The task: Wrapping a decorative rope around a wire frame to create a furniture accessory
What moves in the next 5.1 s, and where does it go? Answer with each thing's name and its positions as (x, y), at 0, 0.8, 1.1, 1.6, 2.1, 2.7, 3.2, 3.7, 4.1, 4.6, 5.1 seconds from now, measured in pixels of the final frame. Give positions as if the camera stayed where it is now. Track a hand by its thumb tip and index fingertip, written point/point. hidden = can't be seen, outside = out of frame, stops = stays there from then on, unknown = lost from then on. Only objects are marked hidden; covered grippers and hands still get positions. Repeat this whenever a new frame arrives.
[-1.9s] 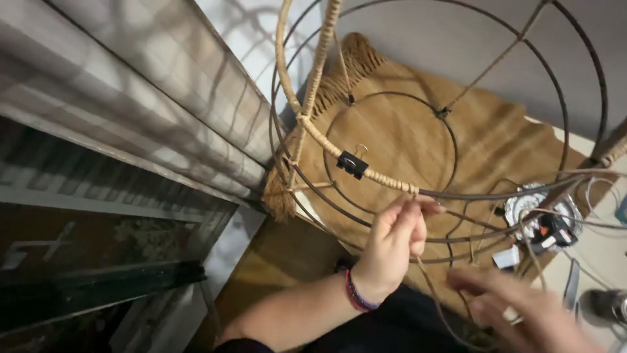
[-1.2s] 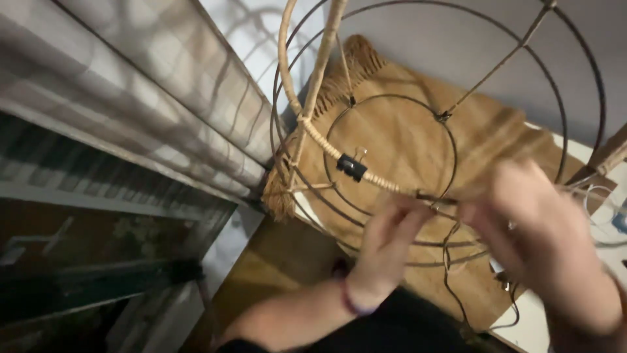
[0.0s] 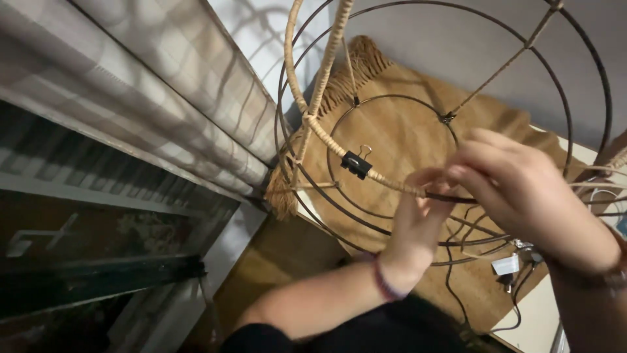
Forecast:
tan decorative rope: (446, 196) (434, 268) (412, 214) (449, 233) (444, 257) (513, 99) (444, 268) (429, 250) (450, 215) (443, 193) (457, 229)
round wire frame: (426, 123) (428, 124) (435, 125) (429, 110) (432, 114) (429, 118) (435, 108) (433, 116) (430, 110) (434, 98) (436, 107)
left hand: (459, 191)/(458, 174) (423, 212)/(440, 217) (438, 160)/(433, 169) (408, 207)/(469, 186) (424, 209)/(438, 218) (440, 157)/(444, 145) (417, 202)/(466, 185) (429, 202)/(436, 210) (451, 142)/(454, 146) (418, 192)/(472, 181) (434, 199)/(438, 219)
right hand: (452, 169)/(455, 176) (483, 295)/(466, 275) (426, 189)/(410, 188) (463, 274)/(468, 247) (500, 301)/(487, 281) (433, 180)/(429, 173) (466, 308)/(473, 287) (536, 278)/(496, 267) (438, 175)/(441, 171) (467, 266)/(497, 287) (490, 292)/(470, 266)

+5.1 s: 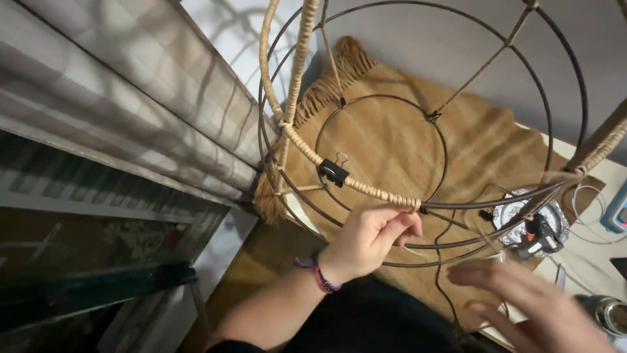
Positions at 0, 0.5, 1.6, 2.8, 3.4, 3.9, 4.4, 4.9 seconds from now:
tan decorative rope: (436, 246) (467, 234) (456, 254) (417, 262) (440, 171) (438, 279) (479, 267) (479, 246)
round wire frame: (411, 123) (408, 129) (414, 125) (421, 123) (422, 125) (431, 127) stops
left hand: (412, 217)/(417, 235) (431, 151)/(428, 154) (417, 214)/(413, 240) (429, 212)/(421, 232) (432, 163)/(429, 126) (441, 223)/(465, 217) (427, 223)/(434, 220) (444, 177)/(426, 195)
right hand: (470, 309)/(451, 281) (418, 197)/(423, 192) (491, 236)/(462, 214) (457, 319)/(437, 276) (449, 192)/(463, 188) (459, 316)/(450, 302) (517, 235)/(500, 222) (521, 187)/(501, 175)

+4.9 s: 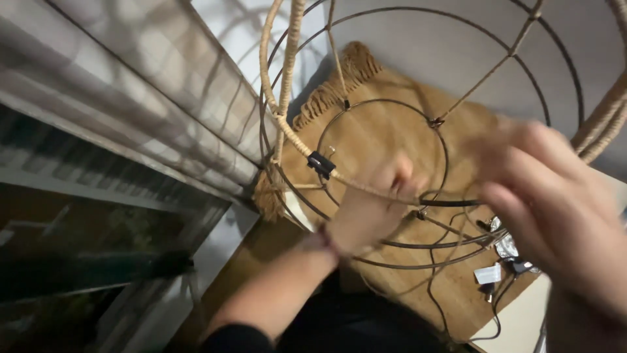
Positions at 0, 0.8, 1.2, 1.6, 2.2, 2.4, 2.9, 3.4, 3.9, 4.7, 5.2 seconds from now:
tan decorative rope: (456, 245) (447, 234) (448, 239) (424, 216) (430, 225) (414, 243) (447, 213) (453, 271) (495, 194) (423, 151) (461, 216)
round wire frame: (411, 126) (410, 131) (404, 131) (407, 127) (408, 130) (409, 133) (416, 119) (417, 122) (424, 121) (413, 119) (408, 128)
left hand: (425, 176)/(408, 194) (407, 217)/(420, 220) (437, 151)/(436, 145) (400, 224)/(450, 208) (414, 218)/(421, 225) (425, 193)/(412, 196) (418, 214)/(408, 239) (433, 215)/(453, 215) (419, 223)/(419, 249) (437, 181)/(429, 164) (409, 208)/(460, 195)
right hand: (488, 185)/(474, 174) (477, 276)/(463, 259) (420, 194)/(432, 190) (429, 306)/(443, 304) (482, 293)/(454, 274) (421, 189)/(415, 178) (482, 250)/(474, 248) (494, 311)/(492, 308) (521, 245)/(544, 242) (454, 178)/(454, 184) (471, 296)/(477, 284)

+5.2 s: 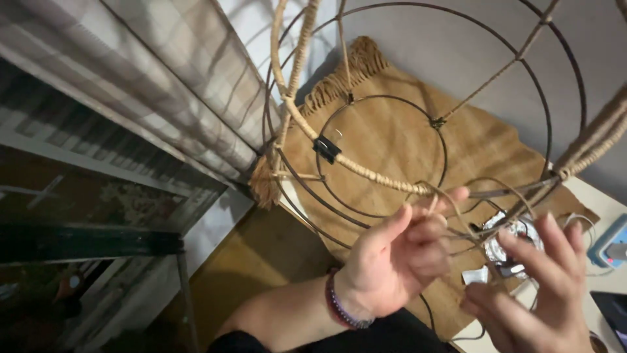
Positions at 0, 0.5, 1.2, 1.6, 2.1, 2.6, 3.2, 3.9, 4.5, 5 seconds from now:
tan decorative rope: (460, 216) (398, 248) (408, 123) (343, 196) (384, 241) (339, 209) (352, 226) (386, 192) (370, 117) (365, 249)
round wire frame: (416, 123) (388, 121) (348, 103) (346, 100) (347, 108) (356, 100) (344, 112) (358, 120) (330, 106) (346, 120)
left hand: (410, 203)/(461, 195) (341, 192)/(366, 197) (358, 138)/(372, 157) (307, 196)/(366, 198) (337, 197)/(361, 198) (385, 143)/(390, 132) (311, 209)/(347, 205) (358, 167)/(360, 170) (313, 175)/(313, 145) (343, 205)/(354, 207)
right hand: (461, 295)/(468, 283) (510, 295)/(519, 296) (333, 168)/(325, 163) (341, 239)/(368, 235) (471, 284)/(479, 262) (346, 166)/(360, 175) (330, 285)/(320, 284) (400, 205)/(387, 196) (381, 229)/(374, 223) (437, 269)/(427, 296)

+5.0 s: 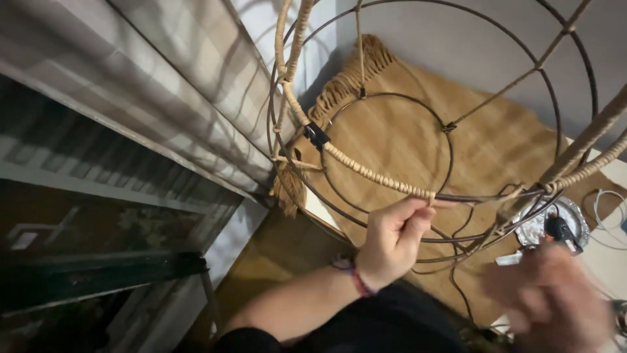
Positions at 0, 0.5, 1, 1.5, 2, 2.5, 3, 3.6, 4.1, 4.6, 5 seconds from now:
tan decorative rope: (465, 255) (485, 249) (476, 219) (459, 208) (478, 217) (496, 171) (473, 208) (511, 218) (495, 239) (457, 271) (441, 302)
round wire frame: (423, 122) (425, 123) (430, 123) (435, 112) (435, 114) (431, 119) (433, 116) (444, 116) (442, 121) (434, 125) (431, 124)
left hand: (432, 211)/(441, 211) (429, 209)/(446, 208) (427, 180)/(434, 174) (427, 175)/(418, 137) (436, 209)/(444, 218) (434, 208)/(443, 196) (448, 206)/(461, 211) (458, 204)/(432, 231) (431, 229)/(430, 226) (423, 226)/(438, 231) (424, 230)/(416, 229)
right hand: (551, 268)/(545, 298) (605, 312)/(578, 296) (507, 199)/(472, 179) (496, 232)/(483, 233) (599, 251)/(574, 261) (521, 212)/(506, 217) (485, 226)/(482, 217) (559, 259)/(525, 259) (503, 308)/(480, 258) (542, 250)/(532, 242) (514, 277)/(536, 331)

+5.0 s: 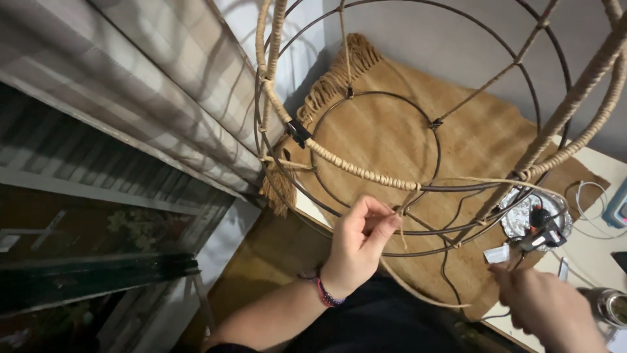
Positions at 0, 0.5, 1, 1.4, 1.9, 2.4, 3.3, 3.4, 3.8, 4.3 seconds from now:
tan decorative rope: (416, 291) (416, 208) (420, 251) (426, 266) (428, 234) (432, 230) (433, 212) (432, 214) (442, 212) (441, 202)
round wire frame: (407, 118) (410, 125) (414, 124) (416, 109) (418, 113) (412, 118) (422, 105) (421, 110) (420, 116) (423, 116)
left hand: (400, 221)/(394, 221) (406, 226)/(408, 243) (406, 221)/(406, 241) (451, 139)/(440, 135) (407, 224)/(431, 217) (411, 206)/(427, 203) (390, 195)/(385, 175) (383, 215)/(359, 198) (345, 197)/(340, 186) (434, 210)/(453, 212)
right hand: (491, 267)/(512, 319) (444, 188)/(437, 178) (489, 235)/(491, 241) (432, 170)/(457, 191) (462, 292)/(441, 297) (553, 260)/(539, 288) (465, 288)/(443, 285) (453, 291)/(437, 290) (464, 268)/(446, 271) (494, 279)/(477, 275)

